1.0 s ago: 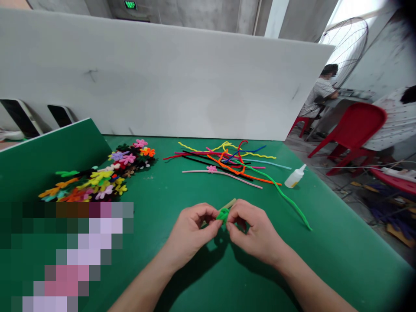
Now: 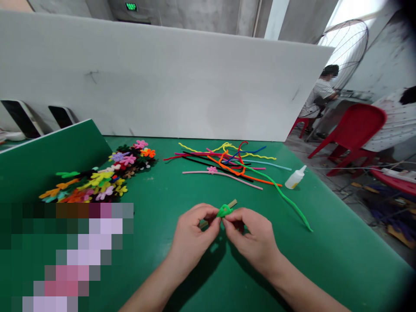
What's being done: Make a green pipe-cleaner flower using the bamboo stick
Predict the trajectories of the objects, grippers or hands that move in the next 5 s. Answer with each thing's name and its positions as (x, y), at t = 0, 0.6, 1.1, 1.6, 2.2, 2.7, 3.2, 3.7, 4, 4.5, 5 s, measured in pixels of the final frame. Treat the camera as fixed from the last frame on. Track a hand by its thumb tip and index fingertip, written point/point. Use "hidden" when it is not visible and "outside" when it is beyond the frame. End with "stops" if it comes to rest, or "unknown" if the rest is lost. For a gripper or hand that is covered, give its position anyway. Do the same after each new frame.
green pipe-cleaner flower: (224, 211) (224, 216) (225, 219) (226, 216) (224, 216) (223, 214) (224, 226) (222, 227) (223, 230) (224, 232) (224, 225)
left hand: (218, 218)/(223, 218) (216, 221)/(222, 222) (218, 220)/(224, 219) (218, 220)/(224, 221) (218, 222)/(223, 224) (218, 221)/(221, 223) (217, 227)/(222, 231) (218, 231)/(220, 231) (219, 235)/(216, 231) (224, 237)/(217, 234) (225, 229)/(216, 229)
right hand: (228, 220)/(226, 225) (224, 228)/(222, 201) (225, 229)/(219, 215) (224, 225)/(219, 213) (218, 227)/(219, 212) (218, 225)/(222, 213) (226, 219)/(227, 226) (222, 217)/(225, 225) (222, 216)/(227, 226) (224, 209)/(230, 219) (230, 204)/(232, 216)

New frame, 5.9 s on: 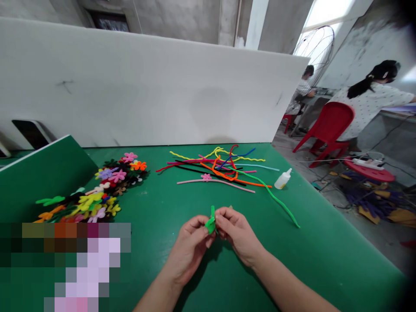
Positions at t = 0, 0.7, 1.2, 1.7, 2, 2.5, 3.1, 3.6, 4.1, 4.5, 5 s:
green pipe-cleaner flower: (211, 224) (210, 225) (214, 230) (216, 235) (209, 225) (212, 230) (208, 221) (211, 224) (210, 222) (208, 223) (204, 221)
left hand: (213, 226)/(212, 228) (213, 227)/(213, 229) (218, 230)/(215, 238) (220, 234)/(219, 236) (213, 225)/(212, 233) (217, 232)/(216, 237) (213, 224)/(210, 227) (214, 226)/(214, 230) (212, 226)/(211, 226) (210, 226)/(209, 233) (207, 224)/(206, 230)
right hand: (216, 217)/(216, 221) (215, 232)/(215, 237) (216, 227)/(216, 230) (213, 224)/(217, 233) (217, 220)/(216, 223) (210, 223)/(213, 229) (208, 221)/(208, 224) (215, 225)/(213, 226) (216, 226)/(213, 230) (215, 226)/(214, 232) (212, 225)/(209, 230)

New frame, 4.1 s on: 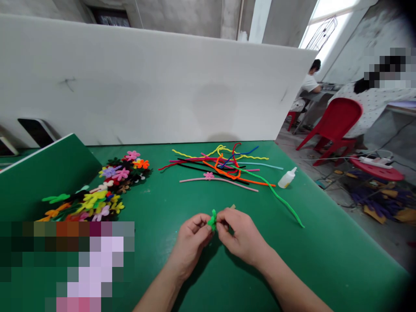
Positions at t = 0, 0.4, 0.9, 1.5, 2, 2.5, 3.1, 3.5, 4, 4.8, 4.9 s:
green pipe-cleaner flower: (213, 221) (210, 222) (207, 220) (210, 223) (211, 223) (206, 218) (211, 222) (213, 225) (215, 227) (217, 232) (217, 232)
left hand: (215, 225)/(214, 225) (213, 226)/(212, 233) (209, 224)/(209, 230) (212, 226)/(213, 230) (214, 224)/(215, 229) (209, 224)/(209, 224) (215, 226)/(215, 227) (217, 229)/(216, 230) (219, 232)/(218, 234) (219, 235)/(216, 240) (219, 236)/(217, 240)

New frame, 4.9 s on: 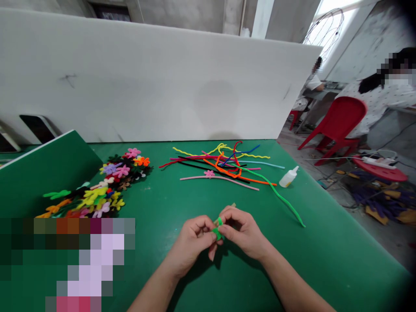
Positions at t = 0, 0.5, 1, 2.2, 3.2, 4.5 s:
green pipe-cleaner flower: (217, 231) (218, 230) (218, 228) (215, 221) (207, 240) (209, 242)
left hand: (219, 234)/(217, 238) (221, 232)/(218, 238) (220, 227)/(217, 235) (218, 224)/(217, 222) (211, 244)/(214, 245) (212, 246)/(211, 248)
right hand: (219, 229)/(220, 230) (219, 229)/(224, 231) (218, 229)/(222, 228) (220, 224)/(215, 227) (211, 243)/(207, 247) (212, 247)/(209, 252)

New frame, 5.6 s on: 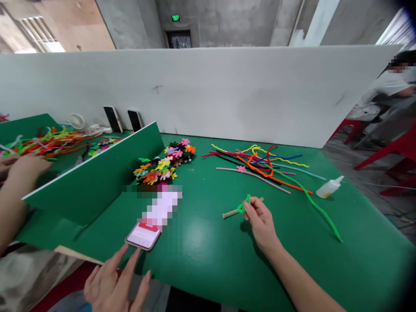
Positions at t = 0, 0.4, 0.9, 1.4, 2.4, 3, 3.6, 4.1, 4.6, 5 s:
green pipe-cleaner flower: (243, 207) (243, 207) (242, 207) (250, 200) (248, 194) (247, 193) (249, 195) (249, 194) (248, 193) (250, 196)
left hand: (144, 272)/(142, 247) (144, 270)/(145, 244) (164, 234)/(164, 216) (248, 203)/(250, 199) (249, 196)/(251, 198) (248, 195)/(251, 196) (250, 199)/(246, 201) (250, 197)/(250, 200) (250, 197)/(249, 195) (251, 202)/(250, 200)
right hand: (245, 204)/(245, 209) (245, 204)/(245, 209) (246, 204)/(246, 209) (252, 197)/(252, 203) (253, 195)/(249, 194) (251, 196)/(246, 194) (251, 197)/(253, 196) (253, 193)/(251, 195) (251, 200)/(247, 197) (252, 203)/(249, 202)

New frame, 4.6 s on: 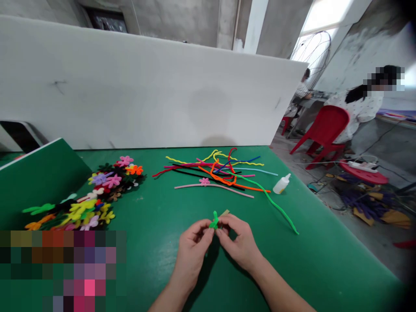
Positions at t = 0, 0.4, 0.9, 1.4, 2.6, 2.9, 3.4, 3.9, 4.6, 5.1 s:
green pipe-cleaner flower: (214, 223) (216, 228) (214, 227) (218, 232) (214, 229) (212, 230) (215, 232) (216, 233) (215, 234) (210, 232)
left hand: (216, 230)/(216, 225) (219, 236)/(217, 235) (216, 233)/(215, 233) (220, 234)/(218, 242) (216, 235)/(220, 232) (214, 235)/(220, 233) (218, 236)/(216, 242) (219, 237)/(218, 240) (218, 239)/(219, 238) (214, 235)/(213, 238)
right hand: (219, 231)/(214, 230) (220, 236)/(217, 236) (217, 239)/(216, 240) (222, 223)/(219, 225) (222, 227)/(214, 221) (220, 233)/(219, 230) (225, 238)/(223, 244) (225, 238)/(223, 245) (224, 238)/(221, 243) (220, 239)/(219, 244)

